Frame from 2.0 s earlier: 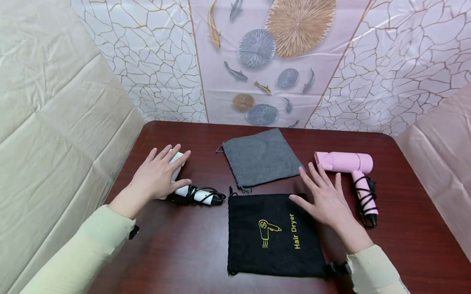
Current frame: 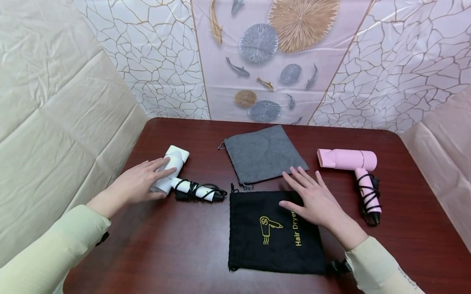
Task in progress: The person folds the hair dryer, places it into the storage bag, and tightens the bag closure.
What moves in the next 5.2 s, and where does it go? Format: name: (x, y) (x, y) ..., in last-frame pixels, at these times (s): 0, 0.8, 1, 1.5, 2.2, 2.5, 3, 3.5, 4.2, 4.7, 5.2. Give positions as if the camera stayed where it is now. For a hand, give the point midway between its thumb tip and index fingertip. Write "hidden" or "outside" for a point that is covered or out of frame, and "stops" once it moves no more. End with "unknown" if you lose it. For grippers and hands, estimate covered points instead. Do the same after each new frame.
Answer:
white folding hair dryer: (171, 176) (169, 178) (170, 178) (172, 176) (171, 177) (171, 177) (175, 180) (176, 186) (184, 191) (189, 191) (189, 191)
left hand: (176, 181) (177, 181) (177, 181) (181, 180) (166, 176) (168, 177) (172, 183) (177, 189) (184, 189) (190, 194) (190, 194)

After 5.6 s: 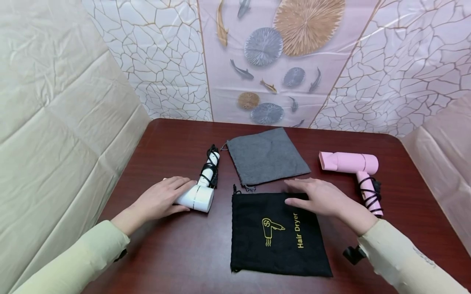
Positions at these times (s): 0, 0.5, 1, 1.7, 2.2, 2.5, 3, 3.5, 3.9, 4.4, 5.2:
white folding hair dryer: (197, 193) (211, 188) (229, 187) (243, 189) (246, 190) (245, 190) (245, 193) (242, 191) (242, 191) (241, 191) (232, 184)
left hand: (197, 195) (211, 190) (228, 189) (242, 192) (244, 192) (244, 192) (245, 193) (243, 191) (242, 193) (241, 196) (234, 185)
right hand: (290, 190) (277, 176) (266, 163) (269, 147) (263, 144) (261, 146) (254, 148) (252, 149) (247, 152) (246, 156) (239, 157)

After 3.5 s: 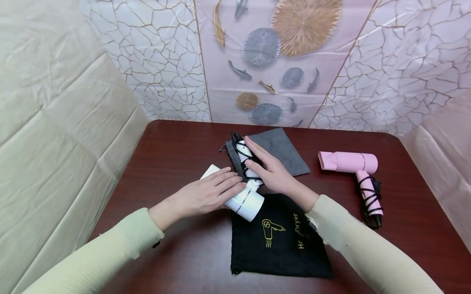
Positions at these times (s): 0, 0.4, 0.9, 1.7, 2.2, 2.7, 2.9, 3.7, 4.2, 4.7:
white folding hair dryer: (241, 192) (241, 192) (241, 192) (231, 185) (207, 181) (204, 180) (204, 180) (202, 178) (199, 177) (200, 174)
left hand: (243, 192) (241, 195) (241, 197) (233, 186) (213, 186) (209, 185) (209, 185) (200, 177) (195, 179) (204, 176)
right hand: (251, 150) (246, 153) (245, 156) (238, 158) (252, 158) (256, 163) (257, 164) (250, 165) (241, 164) (236, 167)

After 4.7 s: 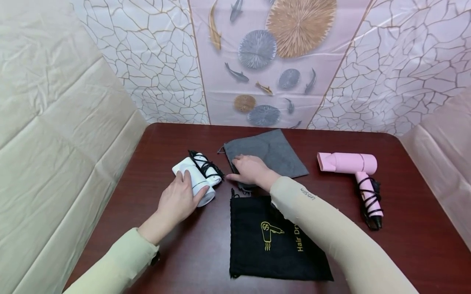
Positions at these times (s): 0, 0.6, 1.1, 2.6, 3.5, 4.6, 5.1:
white folding hair dryer: (197, 176) (197, 172) (198, 169) (199, 170) (211, 174) (229, 175) (229, 172)
gray drawstring storage bag: (265, 158) (265, 157) (265, 156) (265, 156) (266, 155) (254, 154) (253, 153)
left hand: (201, 179) (202, 174) (204, 171) (198, 176) (203, 179) (224, 176) (227, 171)
right hand: (235, 169) (240, 170) (246, 167) (252, 153) (252, 153) (248, 157) (249, 159)

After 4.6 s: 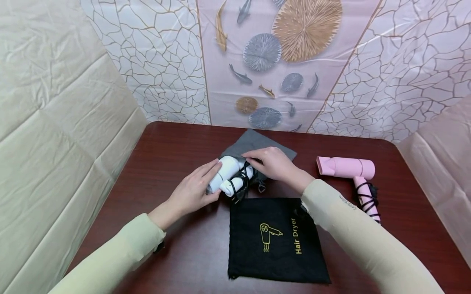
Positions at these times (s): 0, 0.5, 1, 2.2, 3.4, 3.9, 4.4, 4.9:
left hand: (226, 176) (228, 172) (230, 169) (233, 164) (239, 168) (235, 173) (232, 167) (235, 167)
right hand: (249, 158) (251, 160) (256, 162) (252, 170) stops

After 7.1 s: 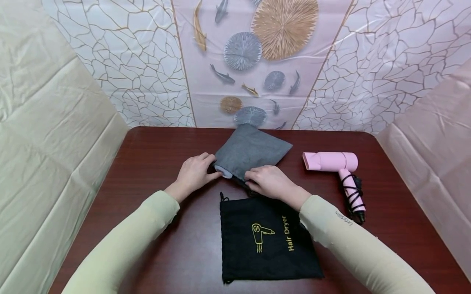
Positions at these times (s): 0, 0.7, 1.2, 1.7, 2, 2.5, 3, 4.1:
white folding hair dryer: (226, 171) (226, 171) (226, 171) (226, 171) (230, 168) (235, 161) stops
gray drawstring storage bag: (250, 153) (252, 152) (251, 153) (250, 153) (247, 153) (241, 153) (239, 154) (237, 155)
left hand: (223, 167) (222, 166) (219, 165) (217, 163) (215, 163) (212, 158) (208, 162) (206, 161)
right hand: (252, 183) (255, 176) (258, 187) (258, 187) (261, 180) (269, 164) (273, 162) (278, 158)

